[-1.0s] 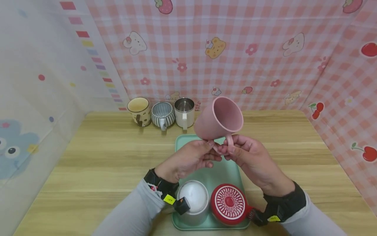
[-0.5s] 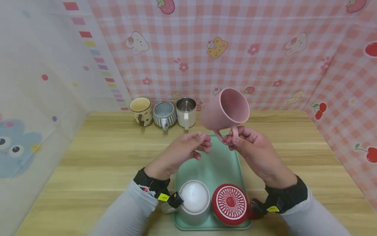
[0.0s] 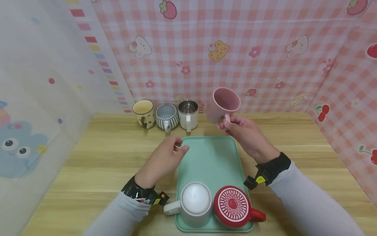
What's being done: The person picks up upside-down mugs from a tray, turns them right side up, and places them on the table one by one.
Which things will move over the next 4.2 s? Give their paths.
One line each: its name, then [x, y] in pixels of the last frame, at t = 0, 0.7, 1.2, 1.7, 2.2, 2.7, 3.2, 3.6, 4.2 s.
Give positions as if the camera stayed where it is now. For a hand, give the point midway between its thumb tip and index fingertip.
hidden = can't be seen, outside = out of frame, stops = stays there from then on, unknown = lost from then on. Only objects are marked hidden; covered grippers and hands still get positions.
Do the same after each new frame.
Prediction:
pink mug: [223, 106] [210, 113] [206, 113] stops
left hand: [186, 143] [176, 148] [176, 149] stops
right hand: [220, 123] [210, 124] [207, 124] [208, 125] [217, 133] [233, 168] [249, 206] [250, 213] [246, 206]

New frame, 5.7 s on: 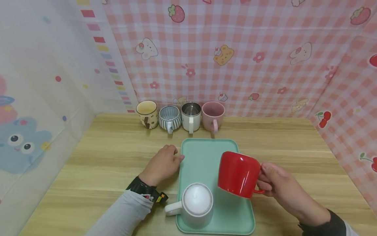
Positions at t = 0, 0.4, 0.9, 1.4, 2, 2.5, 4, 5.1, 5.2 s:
red mug with white interior: [239, 175] [234, 155] [230, 136] [230, 123] [220, 120] [215, 119] [219, 122] [238, 114] [239, 114]
left hand: [180, 153] [181, 153] [181, 153] [181, 153] [207, 146] [211, 140] [218, 141] [236, 128] [238, 127]
right hand: [253, 169] [248, 154] [238, 141] [235, 132] [228, 133] [221, 133] [214, 145] [229, 172] [232, 172]

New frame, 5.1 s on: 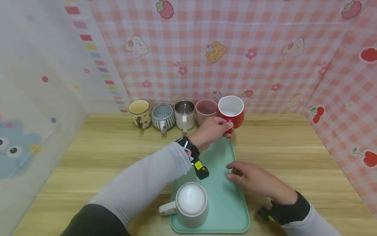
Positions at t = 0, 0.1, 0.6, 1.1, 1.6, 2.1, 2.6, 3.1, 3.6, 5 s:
red mug with white interior: [231, 112] [232, 111] [233, 113] [230, 115] [229, 116] [229, 116] [225, 118] stops
left hand: [230, 126] [231, 125] [231, 124] [230, 125] [230, 127] [227, 125] [209, 117] [178, 142] [178, 179] [179, 198]

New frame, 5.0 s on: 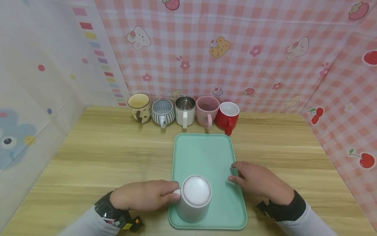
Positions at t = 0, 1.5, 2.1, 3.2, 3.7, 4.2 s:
white ribbed mug: [194, 198] [210, 141] [212, 132] [222, 133] [219, 130] [219, 134]
left hand: [180, 195] [190, 142] [193, 139] [208, 146] [219, 150] [220, 155]
right hand: [226, 172] [227, 172] [227, 164] [221, 154] [227, 150] [226, 154]

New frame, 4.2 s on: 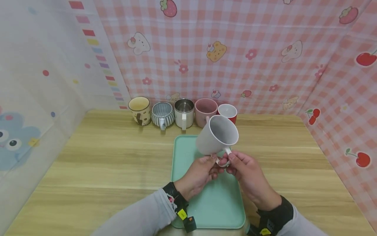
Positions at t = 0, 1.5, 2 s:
white ribbed mug: [217, 135] [255, 104] [252, 110]
left hand: [218, 155] [182, 150] [181, 150]
right hand: [223, 154] [251, 116] [249, 120]

